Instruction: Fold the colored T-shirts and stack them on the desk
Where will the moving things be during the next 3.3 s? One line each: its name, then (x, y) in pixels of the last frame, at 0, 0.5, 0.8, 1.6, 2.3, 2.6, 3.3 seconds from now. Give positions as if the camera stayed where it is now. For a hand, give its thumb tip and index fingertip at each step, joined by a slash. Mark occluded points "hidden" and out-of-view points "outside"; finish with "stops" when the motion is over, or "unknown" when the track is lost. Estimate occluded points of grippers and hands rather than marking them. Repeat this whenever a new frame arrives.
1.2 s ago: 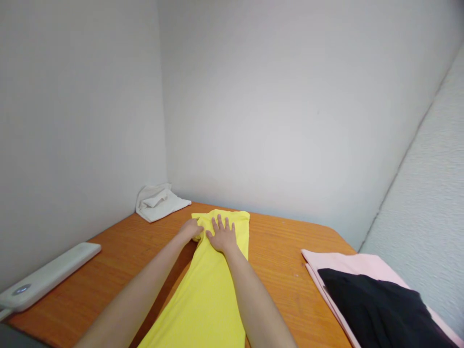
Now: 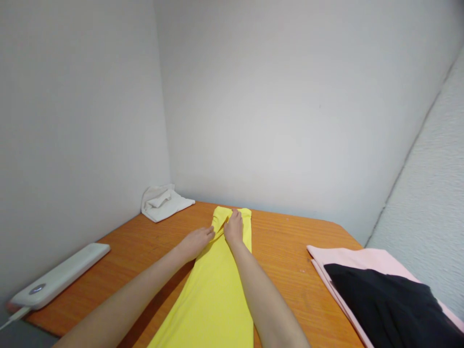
yellow T-shirt: (219, 278) (219, 285) (219, 295) (210, 328) outside outside (223, 304)
left hand: (208, 240)/(216, 238) (205, 242)/(215, 235) (184, 248)/(192, 233) outside outside unknown
right hand: (231, 221)/(231, 209) (213, 227)/(214, 216) (228, 223)/(234, 215) (196, 277)/(192, 275) outside/(205, 299) outside (252, 288)/(254, 300)

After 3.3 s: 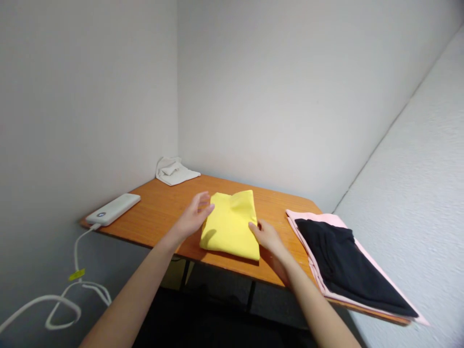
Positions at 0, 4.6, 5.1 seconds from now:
yellow T-shirt: (232, 226) (303, 215) (303, 215)
white T-shirt: (175, 172) (187, 225) (191, 236)
left hand: (215, 202)/(211, 195) (206, 237)/(203, 223) (227, 236)/(213, 237)
right hand: (249, 222)/(248, 230) (224, 248)/(223, 235) unknown

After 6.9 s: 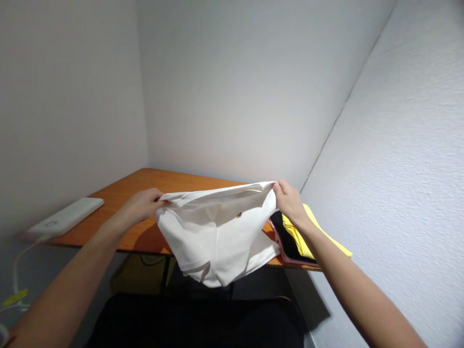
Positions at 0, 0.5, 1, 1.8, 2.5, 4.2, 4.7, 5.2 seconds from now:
white T-shirt: (218, 232) (224, 218) (231, 202) (203, 221) (203, 224) (196, 231) (187, 230) (174, 229)

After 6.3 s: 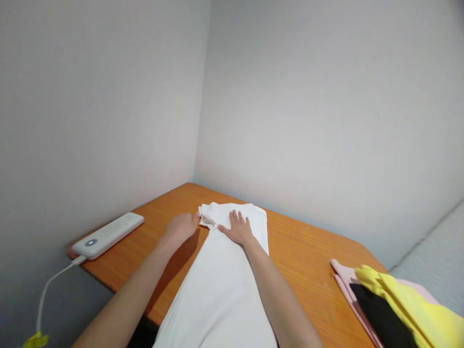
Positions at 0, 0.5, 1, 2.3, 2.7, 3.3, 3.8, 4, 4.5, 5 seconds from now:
white T-shirt: (225, 276) (225, 259) (229, 266) (232, 310) (228, 337) (245, 329) (243, 281) (243, 282) (247, 347) (355, 284)
right hand: (220, 226)/(232, 213) (219, 227)/(232, 212) (246, 214)/(250, 205) outside outside outside/(304, 323) (253, 319)/(262, 286) (250, 329)/(264, 291) outside (456, 269)/(414, 257)

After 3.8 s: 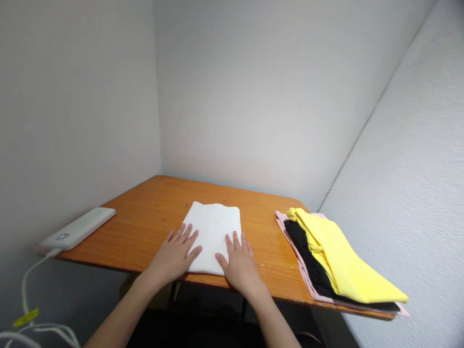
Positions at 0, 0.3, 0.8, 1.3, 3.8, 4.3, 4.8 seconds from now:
yellow T-shirt: (341, 258) (341, 258) (341, 258) (341, 258) (213, 142) (128, 184) (128, 184)
white T-shirt: (212, 235) (212, 236) (211, 261) (266, 208) (210, 119) (116, 177) (116, 177)
pink T-shirt: (297, 254) (297, 254) (297, 254) (297, 254) (241, 156) (160, 181) (165, 179)
black T-shirt: (310, 259) (310, 259) (310, 259) (310, 259) (221, 158) (147, 179) (147, 179)
right hand: (219, 254)/(226, 235) (217, 257)/(227, 236) (243, 315)/(230, 284) (310, 190)/(297, 190) (219, 113)/(222, 109) (158, 175)/(162, 177) (142, 174)/(147, 173)

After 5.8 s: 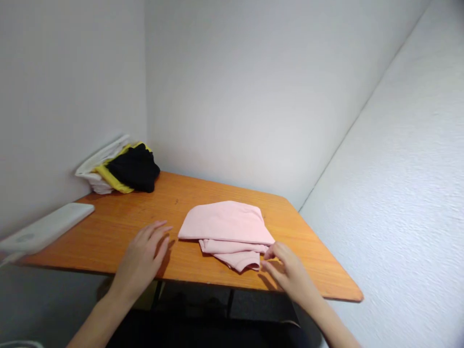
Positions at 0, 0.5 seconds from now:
left hand: (169, 241)/(172, 232) (224, 247)/(222, 255)
right hand: (266, 261)/(267, 263) (253, 283)/(255, 294)

